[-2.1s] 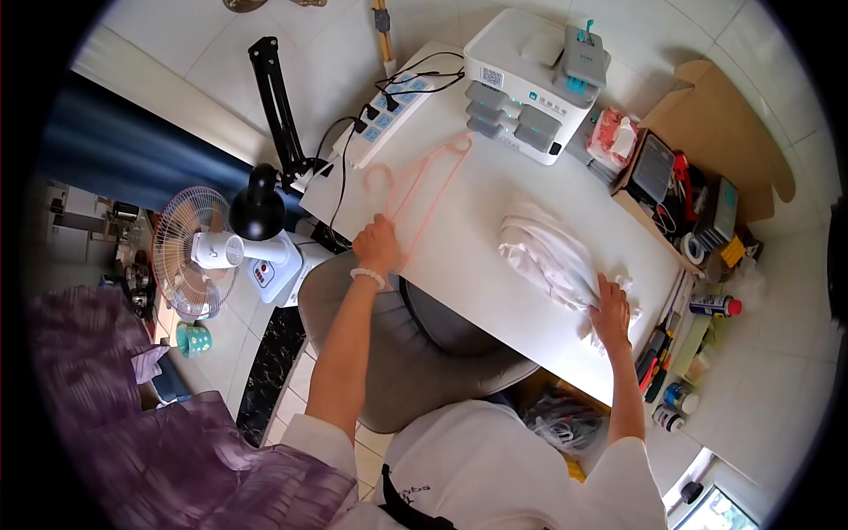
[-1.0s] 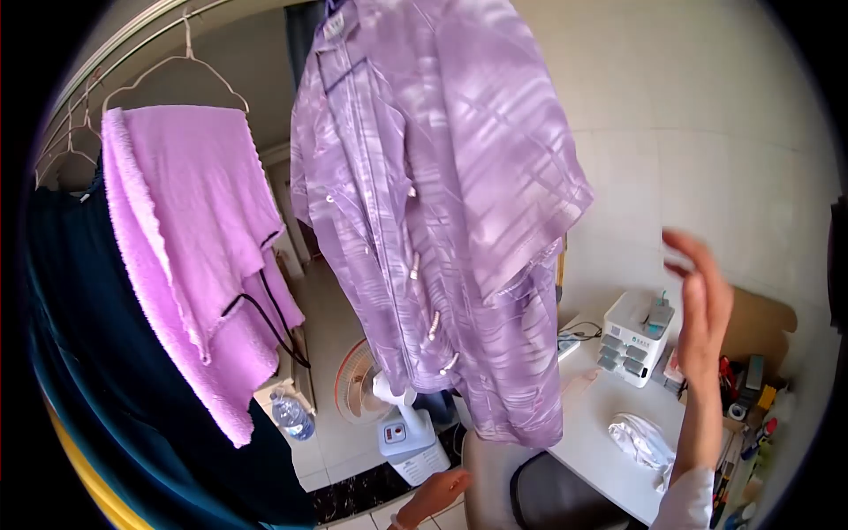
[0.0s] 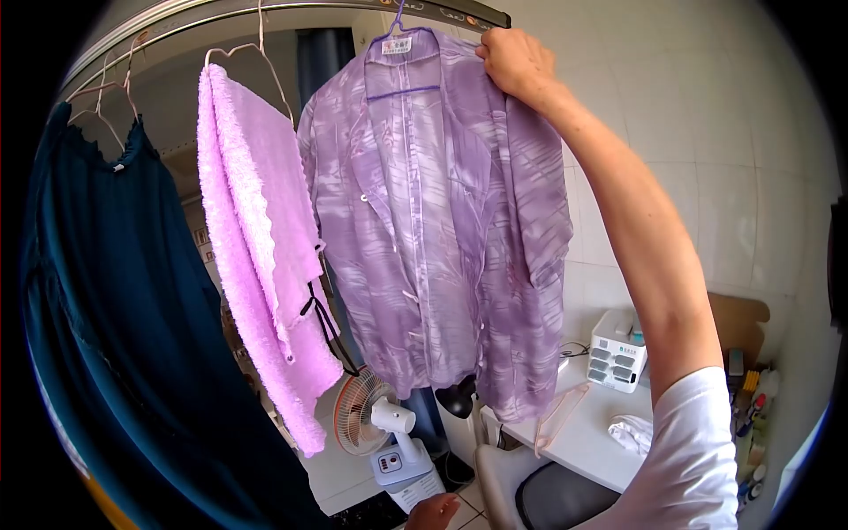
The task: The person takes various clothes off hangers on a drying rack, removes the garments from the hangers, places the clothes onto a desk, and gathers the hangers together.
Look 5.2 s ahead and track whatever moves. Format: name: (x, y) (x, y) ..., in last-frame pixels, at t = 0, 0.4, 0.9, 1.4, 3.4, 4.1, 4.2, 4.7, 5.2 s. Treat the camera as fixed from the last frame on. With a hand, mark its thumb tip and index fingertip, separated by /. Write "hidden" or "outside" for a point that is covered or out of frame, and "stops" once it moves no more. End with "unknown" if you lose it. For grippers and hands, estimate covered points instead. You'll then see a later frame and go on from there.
purple patterned shirt: (437, 225) (441, 221) (404, 214) (403, 374) (672, 322) (635, 387) (638, 401) (645, 410) (645, 410)
purple wire hanger: (403, 66) (417, 65) (364, 167) (316, 330) (396, 413) (417, 404) (422, 400) (486, 379) (530, 381)
left hand: (458, 502)/(458, 501) (423, 464)/(425, 449) (382, 126)/(381, 126) (323, 299)/(331, 303) (380, 371)/(388, 368) (414, 361)/(418, 355) (419, 356)/(423, 352) (471, 348)/(477, 341) (502, 363)/(503, 362)
right hand: (482, 53)/(491, 55) (500, 44)/(513, 51) (454, 157)/(454, 148) (412, 334)/(412, 316) (627, 132)/(626, 142) (629, 332)/(634, 338) (645, 361)/(649, 364) (570, 392)/(571, 391) (520, 401)/(518, 411)

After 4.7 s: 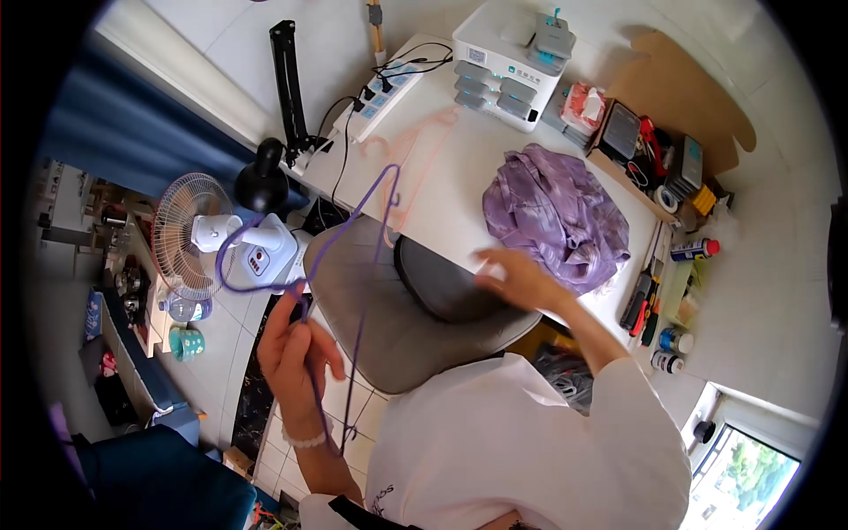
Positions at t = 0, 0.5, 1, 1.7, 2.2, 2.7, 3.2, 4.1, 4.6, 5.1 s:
peach plastic hanger: (413, 162) (413, 162) (413, 162) (413, 162) (413, 162) (413, 162) (406, 155) (412, 181) (413, 188) (406, 190)
purple wire hanger: (338, 285) (392, 213) (419, 172) (401, 287) (393, 233) (409, 170) (408, 164) (410, 190) (415, 194) (407, 192)
left hand: (301, 326)/(298, 282) (349, 235)/(347, 215) (336, 308)/(332, 295) (357, 257)/(351, 233) (364, 268)/(364, 296) (387, 195)/(384, 221) (380, 202)/(374, 208) (379, 231)/(377, 218) (378, 243)/(372, 233) (374, 260)/(377, 257)
right hand: (481, 284)/(477, 263) (403, 298)/(404, 312) (404, 226)/(401, 237) (484, 309)/(500, 319) (478, 194)/(453, 202) (436, 181)/(438, 180) (402, 193)/(408, 179) (419, 237)/(412, 228) (417, 237)/(415, 227) (417, 228)/(414, 224)

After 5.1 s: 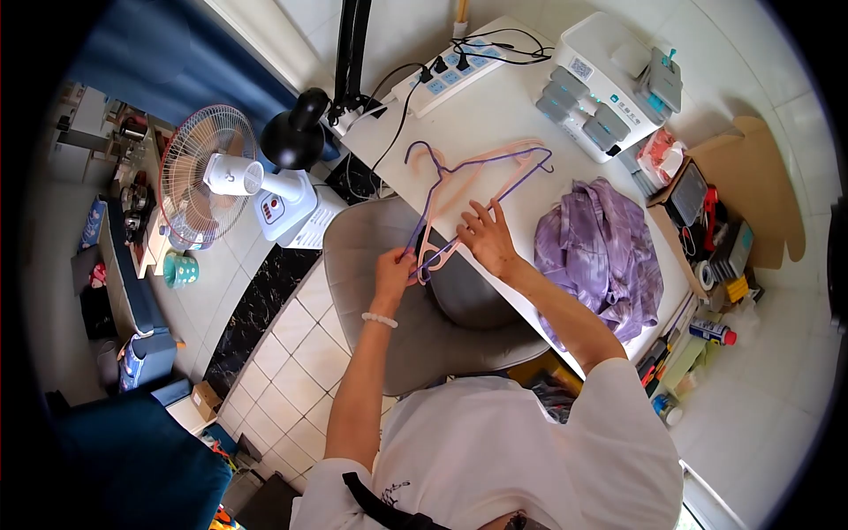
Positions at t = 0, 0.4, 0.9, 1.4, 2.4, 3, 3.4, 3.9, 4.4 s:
pink fluffy towel: hidden hidden hidden hidden hidden hidden (256, 456) (265, 454) (279, 455)
left hand: (411, 256)/(415, 253) (410, 254)/(418, 251) (406, 266)/(391, 251) (270, 408)/(271, 392) outside outside outside outside outside
right hand: (467, 236)/(466, 230) (471, 235)/(469, 225) (471, 246)/(469, 215) (303, 375)/(280, 351) unknown

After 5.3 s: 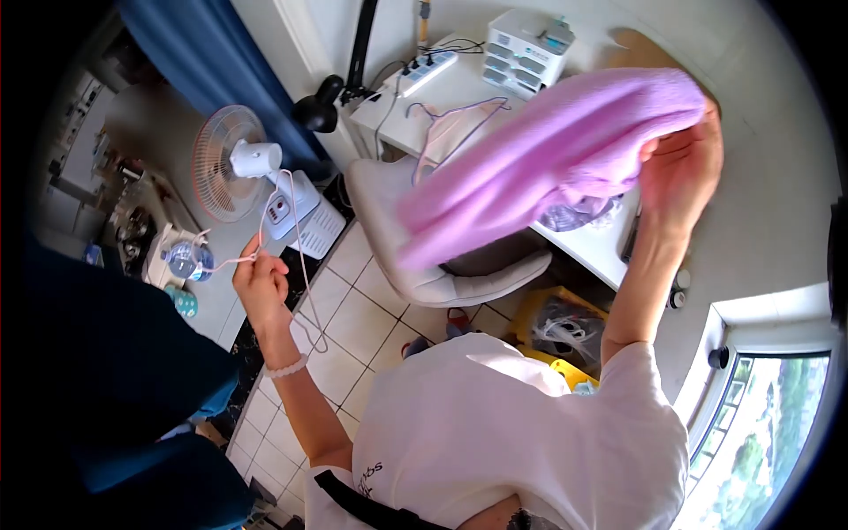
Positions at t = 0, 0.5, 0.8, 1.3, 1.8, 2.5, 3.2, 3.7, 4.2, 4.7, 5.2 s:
pink fluffy towel: (550, 152) (640, 135) (560, 170) stops
pale pink wire hanger: (282, 258) (348, 218) (373, 193) (419, 171) (409, 166) (428, 153) (449, 154) (452, 132) stops
left hand: (264, 251)/(264, 232) (330, 191)/(342, 182) (339, 174)/(359, 165) (383, 132)/(402, 130) (386, 124)/(399, 123) (395, 115)/(409, 123) (415, 114)/(424, 129) (388, 133)/(397, 144) (339, 203)/(347, 208) (305, 249)/(314, 246) (287, 277)/(295, 267)
right hand: (709, 115)/(678, 96) (687, 78)/(676, 76) (568, 151)/(566, 139) (456, 202)/(457, 179) (453, 219)/(441, 187) (469, 171)/(475, 142) (454, 152)/(451, 158) (464, 124)/(460, 129) (468, 130)/(462, 138) (465, 133)/(463, 143) (413, 102)/(410, 107)

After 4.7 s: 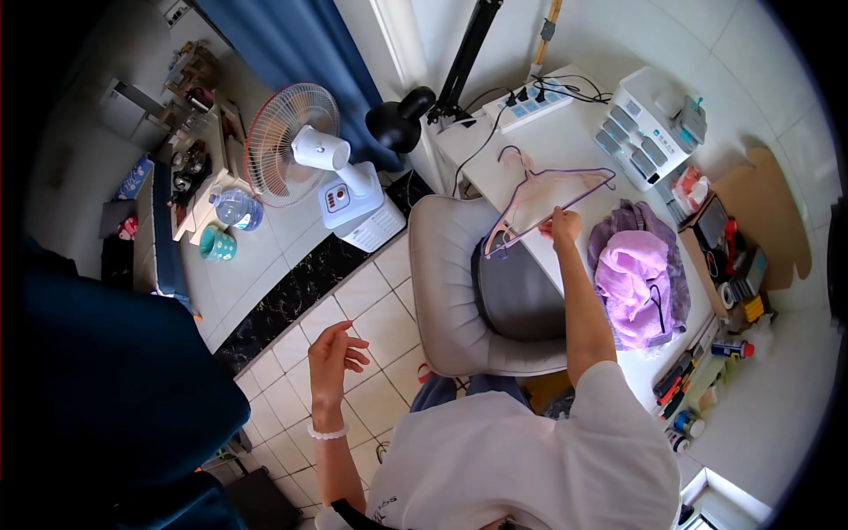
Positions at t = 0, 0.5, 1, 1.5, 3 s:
dark teal garment: (119, 384) (119, 384) (119, 384) hidden (232, 461)
left hand: (341, 331)/(352, 324) (314, 371)/(325, 358) (283, 464)/(285, 447) (244, 493)/(242, 493) (178, 519)/(160, 492)
right hand: (557, 208)/(551, 217) (511, 185)/(506, 188) unknown

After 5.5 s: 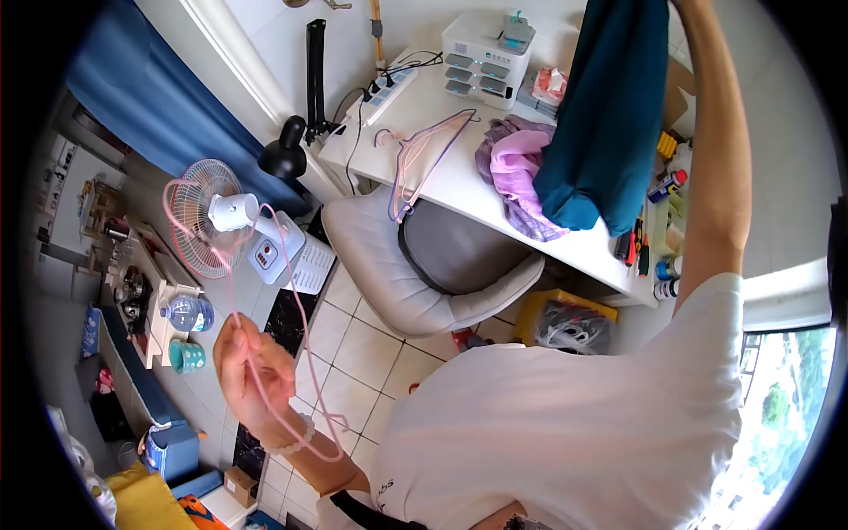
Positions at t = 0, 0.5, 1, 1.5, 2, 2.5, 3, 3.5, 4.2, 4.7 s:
dark teal garment: (607, 126) (541, 176) (541, 171) (541, 171) (541, 171) (541, 171) (541, 171) (541, 171) hidden hidden
pink wire hanger: (272, 325) (319, 262) (412, 220) (414, 222) (424, 152) (428, 159) (433, 162) (413, 170) (413, 170) hidden
left hand: (225, 327)/(250, 341) (317, 242)/(336, 255) (405, 188)/(418, 197) (411, 172)/(425, 183) (346, 260)/(358, 264) (338, 289)/(349, 291) (305, 311)/(313, 308) (232, 418)/(239, 415) (220, 505)/(232, 504) (220, 508)/(230, 508)

